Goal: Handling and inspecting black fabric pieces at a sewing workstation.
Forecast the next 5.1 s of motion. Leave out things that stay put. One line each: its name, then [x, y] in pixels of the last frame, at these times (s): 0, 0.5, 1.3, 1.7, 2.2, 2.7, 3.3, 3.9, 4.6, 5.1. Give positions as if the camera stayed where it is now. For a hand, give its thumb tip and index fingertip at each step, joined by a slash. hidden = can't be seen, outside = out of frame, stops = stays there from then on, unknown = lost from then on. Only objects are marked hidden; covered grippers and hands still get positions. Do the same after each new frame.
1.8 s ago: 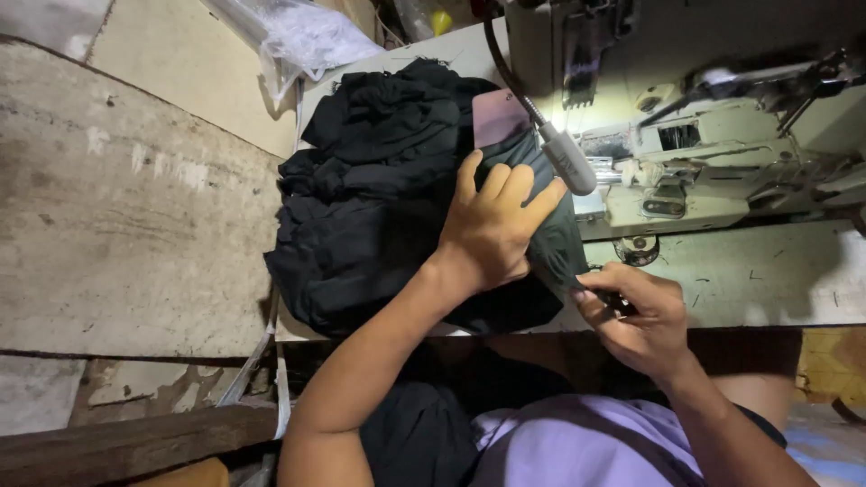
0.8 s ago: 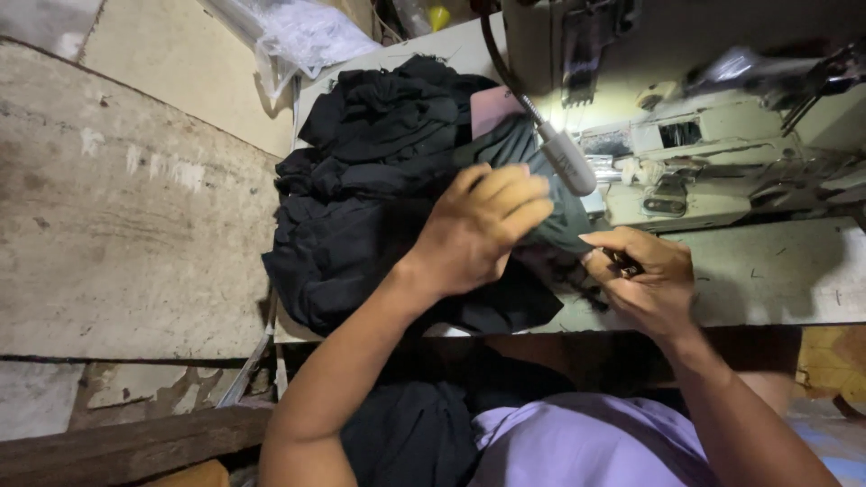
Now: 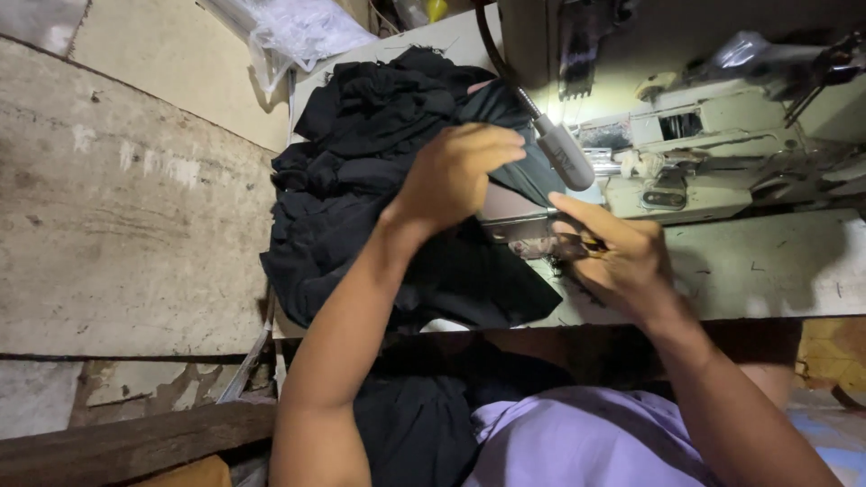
black fabric piece: [501, 115] [445, 117] [480, 173] [490, 213] [480, 218] [502, 229] [525, 223] [527, 204] [501, 215] [484, 259]
orange thread snips: [590, 243] [612, 256] [613, 274] [563, 211] [567, 237] [601, 326] [610, 267] [621, 196] [657, 283] [690, 303]
left hand: [483, 162]/[521, 159] [529, 143]/[531, 104] [473, 142]/[479, 149] [487, 214]/[486, 201] [473, 191]/[470, 202] [499, 185]/[481, 196] [524, 189]/[528, 182] [514, 152]/[516, 169] [467, 191]/[464, 188] [455, 245]/[459, 237]
right hand: [563, 230]/[552, 206] [578, 248]/[572, 218] [589, 282]/[591, 245] [555, 216]/[558, 201] [542, 237]/[554, 233] [610, 328]/[599, 311] [562, 210]/[563, 218] [582, 191]/[584, 213] [654, 283]/[659, 275] [610, 307]/[630, 276]

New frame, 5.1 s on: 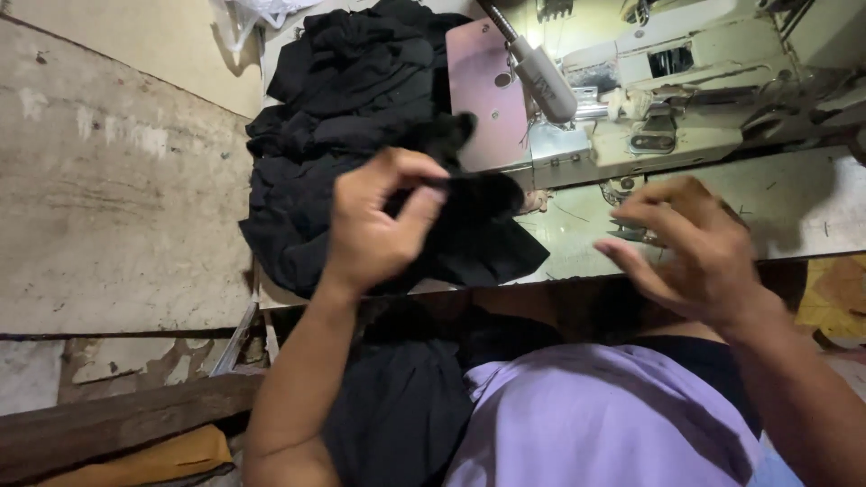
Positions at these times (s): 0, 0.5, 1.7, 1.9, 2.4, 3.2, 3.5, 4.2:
black fabric piece: [467, 203] [498, 249] [575, 269] [538, 255] [547, 239] [332, 263] [265, 330] [295, 305]
left hand: [437, 189]/[440, 180] [452, 249]/[462, 236] [488, 355]/[457, 347] [430, 176]/[415, 182] [448, 111]/[455, 102] [123, 153]/[99, 118] outside [15, 315]/outside
right hand: [600, 252]/[620, 219] [574, 216]/[556, 217] [641, 141]/[640, 147] [657, 148]/[658, 142] [659, 158]/[677, 154] [388, 280]/[394, 273] [328, 181]/[309, 151] [326, 187]/[353, 192]

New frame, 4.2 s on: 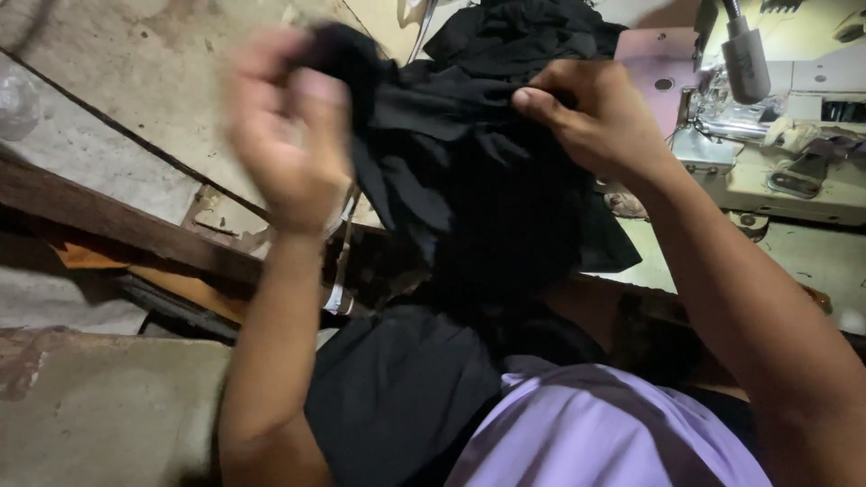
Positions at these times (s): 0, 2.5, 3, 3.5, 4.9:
black fabric piece: hidden [522, 184] [522, 184] [522, 184] [573, 192]
right hand: [517, 95]/[532, 112] [576, 218]/[568, 215] [567, 226]/[560, 220] [566, 221]/[560, 220] [684, 181]/[678, 194]

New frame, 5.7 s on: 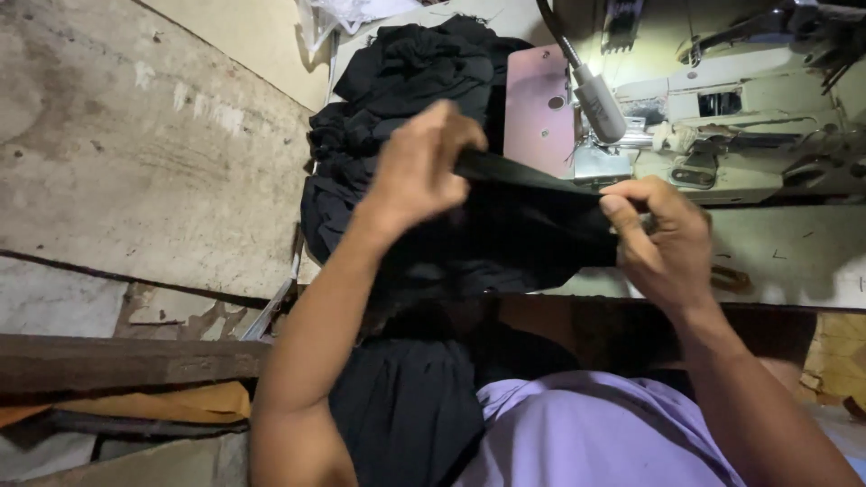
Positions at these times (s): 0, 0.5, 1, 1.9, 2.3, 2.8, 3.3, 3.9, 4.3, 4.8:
orange thread snips: [728, 279] [728, 279] [728, 279] [728, 279] [728, 279] [728, 279] [728, 279] [728, 279] [673, 262] [714, 248]
black fabric piece: [521, 223] [522, 226] [578, 249] [608, 264] [544, 295] [626, 272] [600, 261] [515, 222] [528, 240] [532, 232]
left hand: [451, 174]/[474, 153] [492, 159]/[489, 159] [488, 235]/[518, 215] [436, 270]/[438, 273] [514, 283]/[533, 233] [495, 289]/[501, 260] [427, 226]/[438, 213] [521, 94]/[526, 85] [565, 171]/[572, 168] [578, 155]/[575, 162]
right hand: [608, 199]/[603, 195] [657, 193]/[657, 193] [707, 235]/[689, 217] [818, 229]/[806, 201] [592, 235]/[581, 229] [753, 206]/[777, 168] [814, 218]/[817, 192] [731, 290]/[733, 284] [675, 280]/[686, 258] [720, 243]/[724, 275]

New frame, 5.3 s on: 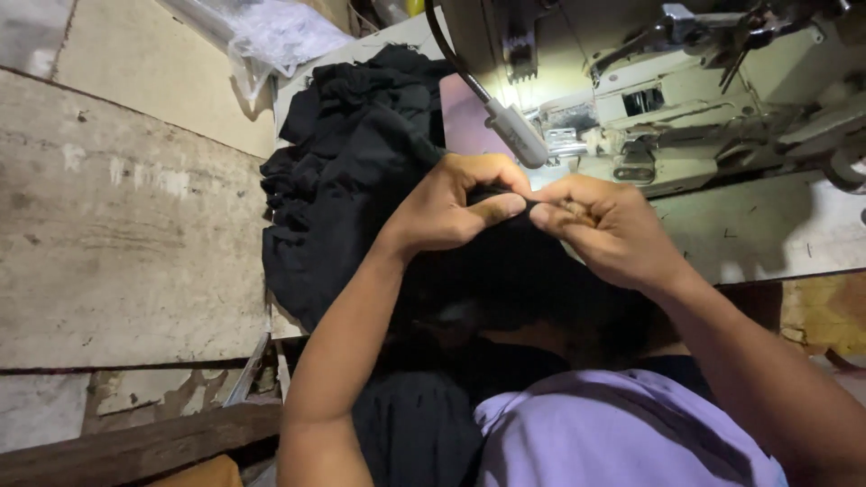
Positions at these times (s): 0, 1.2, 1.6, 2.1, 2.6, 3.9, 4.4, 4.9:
orange thread snips: [575, 216] [549, 185] [546, 185] [612, 222] [657, 247] stops
black fabric piece: [494, 264] [488, 252] [485, 256] [477, 271] [472, 290] [434, 173] [439, 234] [447, 227]
left hand: [525, 202]/[527, 202] [533, 176]/[530, 180] [531, 182]/[524, 186] [495, 210]/[494, 216] [457, 283]/[471, 272] [464, 212]/[468, 207] [473, 189]/[477, 192] [471, 168]/[475, 186]
right hand: [541, 217]/[537, 198] [550, 189]/[544, 204] [547, 188]/[542, 204] [607, 230]/[608, 230] [512, 285]/[500, 282] [551, 188]/[537, 202] [540, 186]/[529, 193] [528, 198]/[520, 195]

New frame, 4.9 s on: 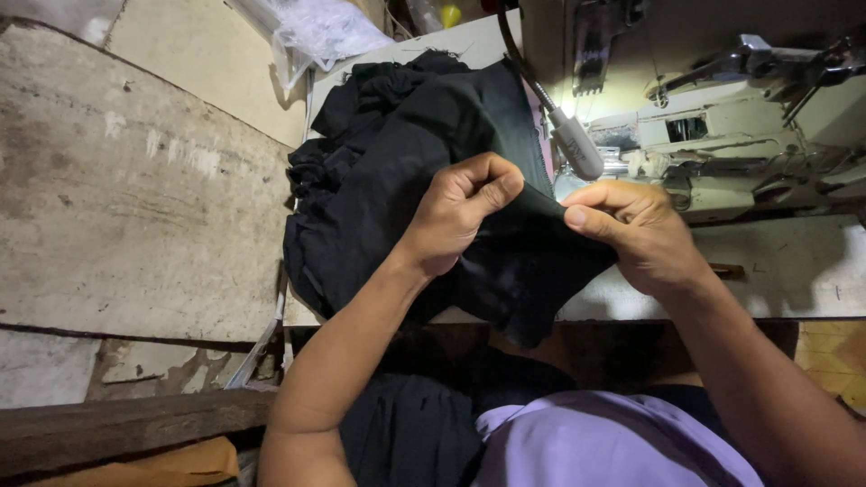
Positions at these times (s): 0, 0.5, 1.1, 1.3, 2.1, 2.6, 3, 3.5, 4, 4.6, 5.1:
black fabric piece: [487, 230] [484, 224] [488, 243] [489, 242] [505, 219] [512, 217] [529, 229] [487, 188] [506, 234] [511, 226] [524, 237]
left hand: [521, 175]/[523, 193] [505, 178]/[521, 173] [516, 207]/[524, 200] [517, 196]/[514, 194] [540, 126]/[535, 123] [549, 116]/[535, 120] [520, 207]/[511, 212] [488, 268]/[496, 258] [551, 340]/[550, 347] [549, 336]/[552, 340] [534, 213]/[540, 207]
right hand: [569, 211]/[560, 207] [579, 203]/[570, 192] [575, 218]/[574, 200] [573, 216]/[569, 203] [574, 232]/[572, 253] [578, 237]/[607, 273] [577, 221]/[600, 258] [462, 259]/[461, 244] [556, 238]/[544, 231] [589, 232]/[573, 214] [583, 232]/[568, 217]

